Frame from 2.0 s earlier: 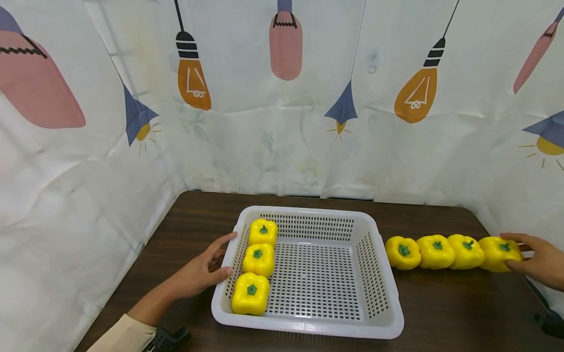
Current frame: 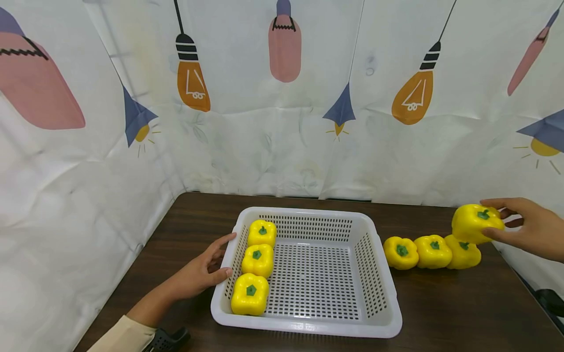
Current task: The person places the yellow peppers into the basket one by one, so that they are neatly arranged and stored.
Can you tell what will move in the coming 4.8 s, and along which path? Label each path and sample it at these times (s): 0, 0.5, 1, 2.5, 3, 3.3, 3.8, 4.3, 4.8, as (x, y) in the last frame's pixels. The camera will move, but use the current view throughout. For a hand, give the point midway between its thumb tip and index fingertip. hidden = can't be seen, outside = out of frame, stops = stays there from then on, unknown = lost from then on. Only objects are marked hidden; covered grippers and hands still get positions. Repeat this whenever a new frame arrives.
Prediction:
yellow bell pepper: (477, 224) (458, 221) (448, 221) (403, 221) (389, 220) (381, 221) (370, 222) (358, 222) (348, 221)
right hand: (477, 218) (459, 216) (448, 217) (404, 217) (388, 218) (379, 218) (367, 218) (355, 218) (343, 218)

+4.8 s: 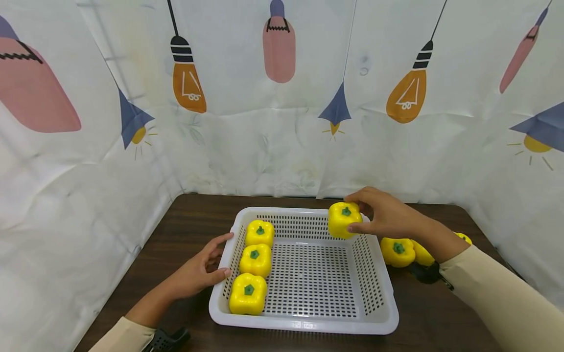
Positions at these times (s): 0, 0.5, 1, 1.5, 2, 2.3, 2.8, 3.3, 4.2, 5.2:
yellow bell pepper: (345, 220) (334, 221) (327, 221) (319, 224) (310, 225) (306, 226) (299, 229) (294, 233) (288, 238) (287, 239)
right hand: (339, 217) (328, 217) (320, 218) (311, 220) (303, 222) (298, 223) (291, 226) (286, 230) (280, 236) (285, 234)

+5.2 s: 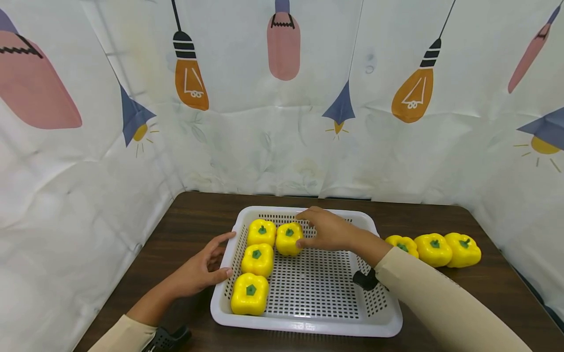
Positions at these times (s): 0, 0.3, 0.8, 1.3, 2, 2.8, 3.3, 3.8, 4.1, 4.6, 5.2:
right hand: (287, 234) (298, 230) (322, 226) (342, 227) (365, 230) (395, 231) (413, 232) (430, 232) (436, 233) (442, 238) (445, 242)

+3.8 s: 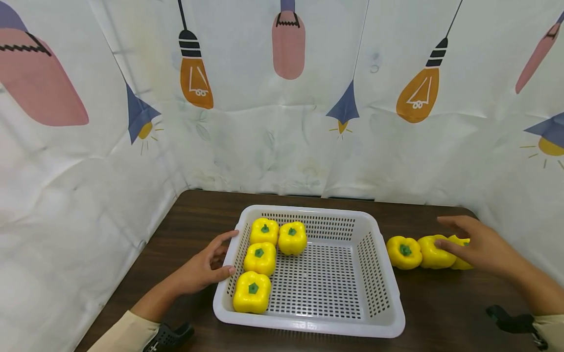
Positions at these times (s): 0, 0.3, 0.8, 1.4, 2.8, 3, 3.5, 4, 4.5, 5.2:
yellow bell pepper: (462, 253) (462, 253) (462, 253) (466, 251) (479, 246) (481, 241) (478, 232) (467, 229) (455, 227) (435, 225)
right hand: (433, 233) (440, 235) (446, 239) (449, 243) (467, 241) (469, 236) (466, 227) (456, 225) (446, 223) (425, 223)

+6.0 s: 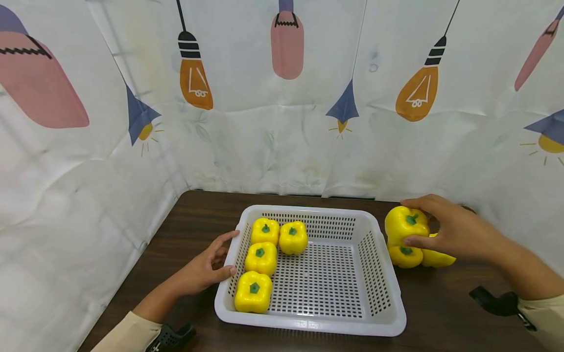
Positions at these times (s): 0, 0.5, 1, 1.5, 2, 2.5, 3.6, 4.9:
yellow bell pepper: (406, 227) (392, 232) (380, 235) (364, 236) (350, 237) (337, 238) (313, 248) (299, 258)
right hand: (398, 227) (383, 231) (368, 233) (352, 234) (339, 235) (324, 237) (299, 247) (284, 258)

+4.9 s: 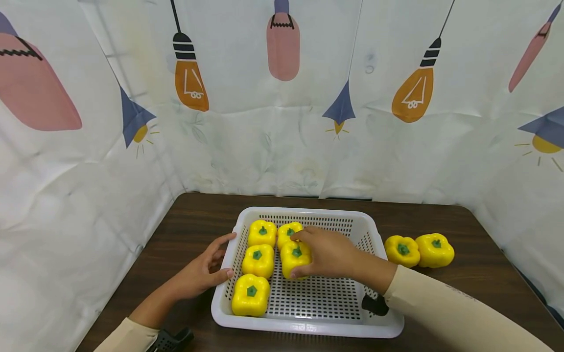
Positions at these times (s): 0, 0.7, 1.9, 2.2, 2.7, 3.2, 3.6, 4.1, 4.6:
right hand: (282, 260) (276, 261) (283, 268) (291, 268) (286, 267) (287, 262) (304, 246) (354, 237) (390, 233)

